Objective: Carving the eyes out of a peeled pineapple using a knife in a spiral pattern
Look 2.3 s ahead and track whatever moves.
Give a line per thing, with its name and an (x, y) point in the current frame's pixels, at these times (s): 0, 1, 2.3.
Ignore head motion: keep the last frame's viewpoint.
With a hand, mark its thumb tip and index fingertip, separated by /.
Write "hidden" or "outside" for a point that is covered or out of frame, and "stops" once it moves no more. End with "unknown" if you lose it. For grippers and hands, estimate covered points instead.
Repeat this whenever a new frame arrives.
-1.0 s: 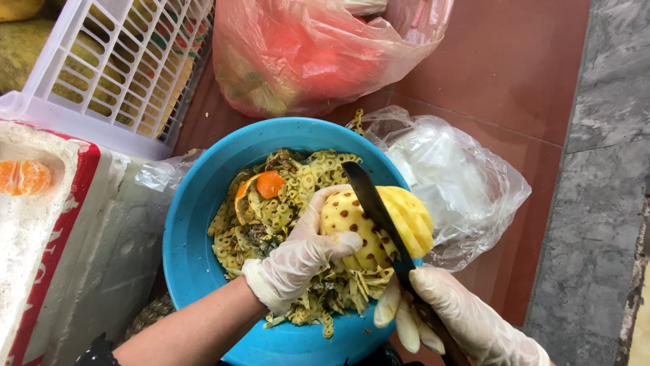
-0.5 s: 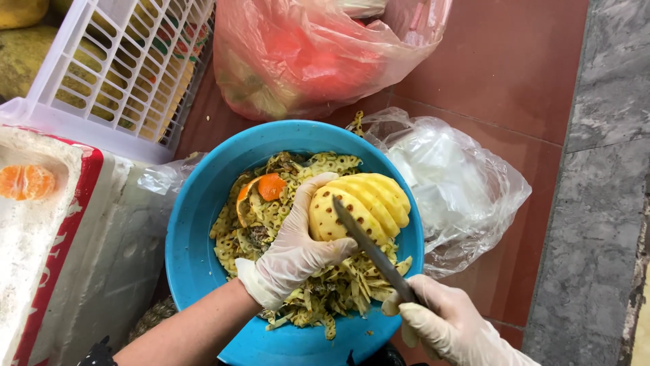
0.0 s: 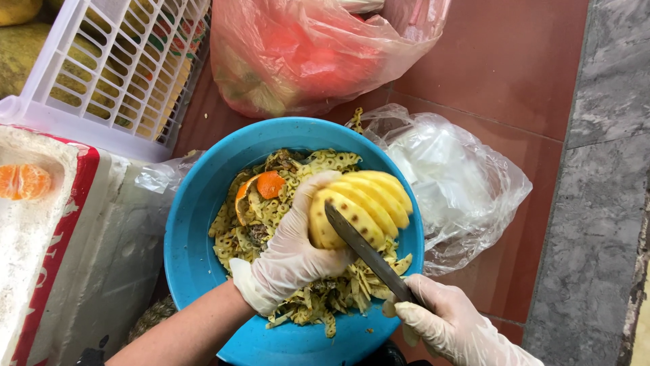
peeled pineapple: (359, 210) (374, 220) (380, 238)
dark-bladed knife: (386, 273) (387, 275) (401, 262)
left hand: (359, 256)/(340, 178) (367, 258)/(352, 185) (376, 282)/(369, 201)
right hand: (399, 301)/(390, 313) (403, 313)/(385, 314) (421, 267)/(382, 328)

